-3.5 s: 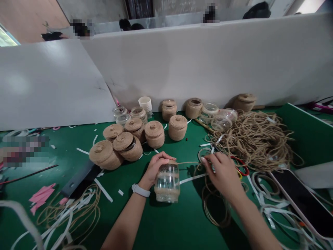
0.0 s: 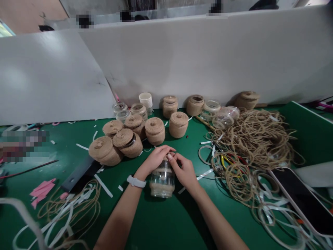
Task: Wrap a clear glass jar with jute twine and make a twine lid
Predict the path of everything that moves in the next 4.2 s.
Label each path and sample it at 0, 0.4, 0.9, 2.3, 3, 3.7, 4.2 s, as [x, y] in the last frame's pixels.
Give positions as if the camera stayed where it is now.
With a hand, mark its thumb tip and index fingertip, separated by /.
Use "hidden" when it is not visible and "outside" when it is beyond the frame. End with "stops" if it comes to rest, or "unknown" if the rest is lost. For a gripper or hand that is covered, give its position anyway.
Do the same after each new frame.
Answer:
clear glass jar, partly wrapped in twine: [162, 178] [162, 178] [157, 177] [175, 169] [174, 170] [174, 164] [172, 163]
loosely coiled length of jute twine: [235, 177] [235, 177] [229, 177] [237, 182] [235, 191] [237, 193] [229, 179]
left hand: [172, 147]/[177, 152] [173, 150]/[176, 152] [165, 151]/[169, 149] [175, 158]/[175, 149] [173, 152]/[172, 144] [178, 163]/[178, 151] [172, 160]/[173, 152]
right hand: [169, 155]/[173, 166] [170, 155]/[173, 165] [167, 158]/[169, 166] [183, 152]/[181, 160] [184, 153]/[189, 164] [186, 152]/[189, 160] [185, 152]/[188, 161]

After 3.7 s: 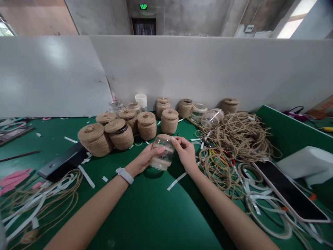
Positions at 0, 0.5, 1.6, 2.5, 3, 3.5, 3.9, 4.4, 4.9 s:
loosely coiled length of jute twine: [219, 171] [213, 161] [216, 163] stops
left hand: [166, 148]/[167, 143] [160, 146]/[163, 144] [158, 146]/[162, 141] [157, 145]/[161, 139] [159, 146]/[164, 142] [155, 142]/[160, 141] [154, 143]/[162, 142] [154, 140]/[161, 141] [158, 148]/[162, 144]
right hand: [173, 138]/[176, 149] [173, 140]/[176, 151] [174, 142]/[178, 154] [176, 141]/[178, 155] [177, 140]/[181, 155] [176, 141]/[177, 153] stops

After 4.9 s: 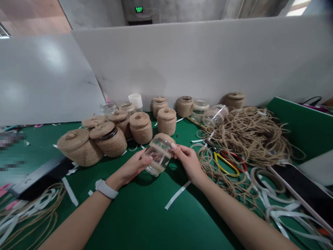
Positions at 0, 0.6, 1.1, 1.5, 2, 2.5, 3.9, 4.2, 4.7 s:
left hand: [151, 155]/[158, 149] [146, 145]/[158, 147] [153, 157]/[156, 144] [146, 147]/[159, 149] [153, 154]/[159, 144] [149, 150]/[157, 147] [151, 149]/[158, 147] [148, 145]/[157, 145] [147, 151]/[156, 144]

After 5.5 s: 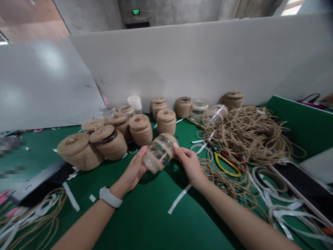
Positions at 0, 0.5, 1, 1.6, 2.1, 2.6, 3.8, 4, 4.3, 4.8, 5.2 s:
left hand: [147, 145]/[155, 145] [152, 151]/[156, 144] [140, 142]/[158, 151] [152, 152]/[157, 145] [147, 145]/[158, 147] [153, 153]/[156, 144] [151, 150]/[154, 144] [149, 148]/[154, 145] [144, 144]/[158, 145] [157, 157]/[157, 145] [147, 145]/[158, 146]

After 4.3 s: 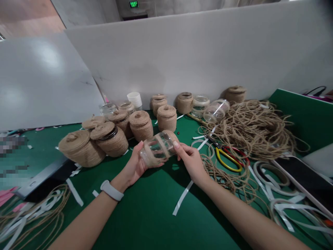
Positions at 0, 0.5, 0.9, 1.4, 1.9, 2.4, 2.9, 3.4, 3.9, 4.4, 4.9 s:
left hand: [145, 140]/[159, 141] [157, 153]/[158, 141] [147, 141]/[158, 142] [151, 145]/[160, 146] [154, 147]/[161, 145] [152, 147]/[160, 145] [151, 146]/[160, 147] [145, 141]/[160, 146] [150, 145]/[159, 144] [148, 143]/[153, 138] [155, 150]/[156, 143]

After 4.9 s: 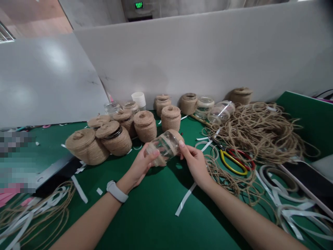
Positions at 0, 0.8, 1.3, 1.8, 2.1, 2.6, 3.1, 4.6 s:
left hand: [160, 150]/[160, 142] [150, 140]/[164, 142] [149, 141]/[164, 147] [159, 154]/[162, 140] [157, 149]/[165, 143] [151, 145]/[165, 143] [151, 143]/[167, 148] [156, 149]/[164, 143]

